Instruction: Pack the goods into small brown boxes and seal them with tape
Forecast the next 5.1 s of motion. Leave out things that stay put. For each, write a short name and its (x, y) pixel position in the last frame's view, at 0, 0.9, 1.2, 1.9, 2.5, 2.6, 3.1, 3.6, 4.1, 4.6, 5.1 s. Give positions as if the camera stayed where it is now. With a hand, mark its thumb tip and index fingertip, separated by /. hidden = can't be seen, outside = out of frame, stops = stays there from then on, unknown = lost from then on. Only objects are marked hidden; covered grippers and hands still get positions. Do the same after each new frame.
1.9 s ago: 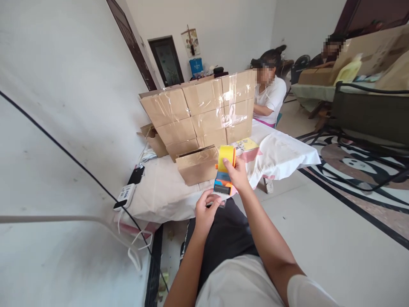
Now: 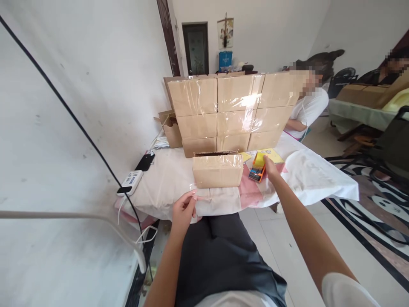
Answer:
tape dispenser with yellow roll: (258, 167) (253, 174) (253, 174) (262, 168) (291, 163) stops
strip of clear tape: (203, 198) (214, 159) (211, 161) (222, 166) stops
small white label sticker: hidden hidden hidden hidden hidden hidden (259, 150) (251, 161) (250, 163) (243, 168) (234, 164)
left hand: (197, 197)/(197, 193) (201, 164)/(198, 148) (205, 167)/(206, 157) (209, 172)/(213, 168) (208, 172)/(213, 166) (208, 172)/(213, 166) (207, 172)/(213, 165) (206, 173)/(212, 166) (208, 171)/(213, 166) (241, 165)/(241, 170) (233, 162)/(232, 167)
right hand: (265, 153)/(266, 161) (218, 155)/(218, 159) (211, 158)/(213, 160) (263, 157)/(271, 157) (278, 149)/(284, 140) (270, 149)/(271, 144) (262, 152)/(261, 153) (253, 157)/(253, 161) (251, 164)/(249, 161) (248, 172)/(247, 170) (258, 158)/(256, 159)

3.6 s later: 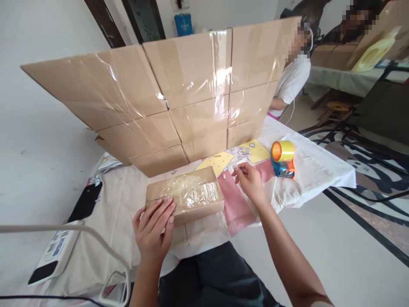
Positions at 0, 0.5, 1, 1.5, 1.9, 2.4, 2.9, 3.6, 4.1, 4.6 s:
small white label sticker: (234, 173) (233, 184) (222, 206) (206, 202) (198, 195) (204, 208) (233, 194) (220, 189) stops
left hand: (169, 216)/(175, 204) (171, 215)/(177, 204) (218, 204)/(221, 209) (205, 201)/(206, 206) (197, 197)/(197, 200) (204, 207)/(206, 209) (180, 208)/(185, 199) (156, 200)/(160, 196) stops
right hand: (236, 167)/(237, 171) (235, 186)/(232, 180) (232, 213)/(229, 206) (242, 165)/(241, 166) (234, 168)/(232, 168) (236, 170)/(232, 166) (235, 198)/(235, 201) (227, 207)/(216, 197) (228, 198)/(220, 193) (225, 188)/(227, 200)

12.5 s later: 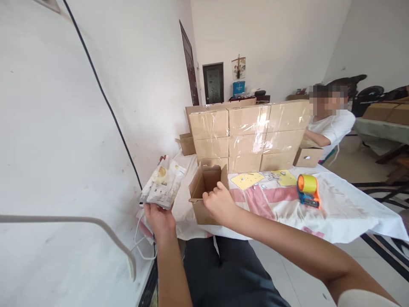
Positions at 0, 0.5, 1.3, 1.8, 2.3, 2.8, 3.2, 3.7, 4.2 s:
small brown cardboard box: (209, 194) (215, 204) (199, 194) (200, 191) (204, 192) (202, 197) (205, 197) (205, 197) (215, 191)
white printed packets: (164, 182) (195, 173) (202, 162) (208, 194) (200, 191) (200, 191) hidden hidden hidden
left hand: (158, 195)/(149, 189) (185, 188)/(182, 177) (209, 198)/(214, 195) (197, 205)/(203, 209) (185, 205)/(196, 203) (178, 209)/(173, 191) (182, 200)/(183, 196) (192, 200)/(196, 191) (213, 197)/(212, 185)
right hand: (214, 205)/(209, 203) (214, 185)/(213, 186) (218, 164)/(217, 163) (215, 184)/(213, 186) (221, 166)/(219, 166) (221, 181)/(218, 187) (229, 176)/(223, 170) (221, 188)/(217, 180) (229, 197)/(230, 181)

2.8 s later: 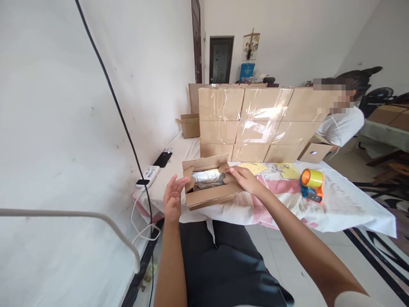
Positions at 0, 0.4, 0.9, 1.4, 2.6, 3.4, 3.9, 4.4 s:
tape dispenser with yellow roll: (312, 184) (312, 184) (312, 184) (312, 184) (265, 200) (280, 193) (293, 203) (290, 221)
small brown cardboard box: (210, 183) (212, 183) (211, 184) (220, 178) (216, 173) stops
strip of clear tape: hidden hidden hidden hidden hidden (251, 215) (255, 222) (255, 232)
left hand: (182, 193)/(177, 175) (186, 185)/(186, 180) (196, 186)/(201, 177) (217, 184)/(218, 171) (260, 206)/(262, 206) (261, 222)/(260, 231) (269, 231)/(260, 239) (271, 240)/(261, 243)
right hand: (230, 168)/(225, 174) (239, 164)/(232, 157) (229, 175)/(224, 167) (236, 185)/(238, 169) (281, 193)/(268, 196) (293, 178)/(284, 181) (313, 198)/(299, 198) (330, 217)/(315, 213)

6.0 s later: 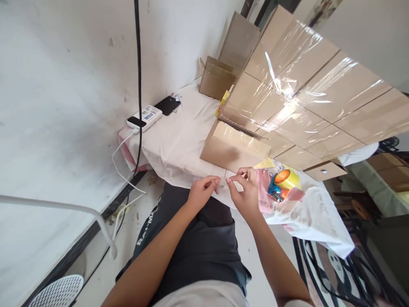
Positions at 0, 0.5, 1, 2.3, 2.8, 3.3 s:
small brown cardboard box: (235, 148) (241, 148) (237, 147) hidden hidden (220, 141)
strip of clear tape: (223, 181) (256, 121) (240, 134) (246, 144) stops
small white label sticker: hidden hidden hidden (293, 171) (298, 163) (251, 162)
left hand: (216, 182)/(218, 181) (234, 143)/(235, 120) (234, 152)/(241, 133) unknown
right hand: (233, 178)/(232, 180) (261, 119)/(264, 126) (237, 129)/(241, 132) (295, 172)/(295, 174) (297, 164)/(298, 167) (251, 162)/(253, 164)

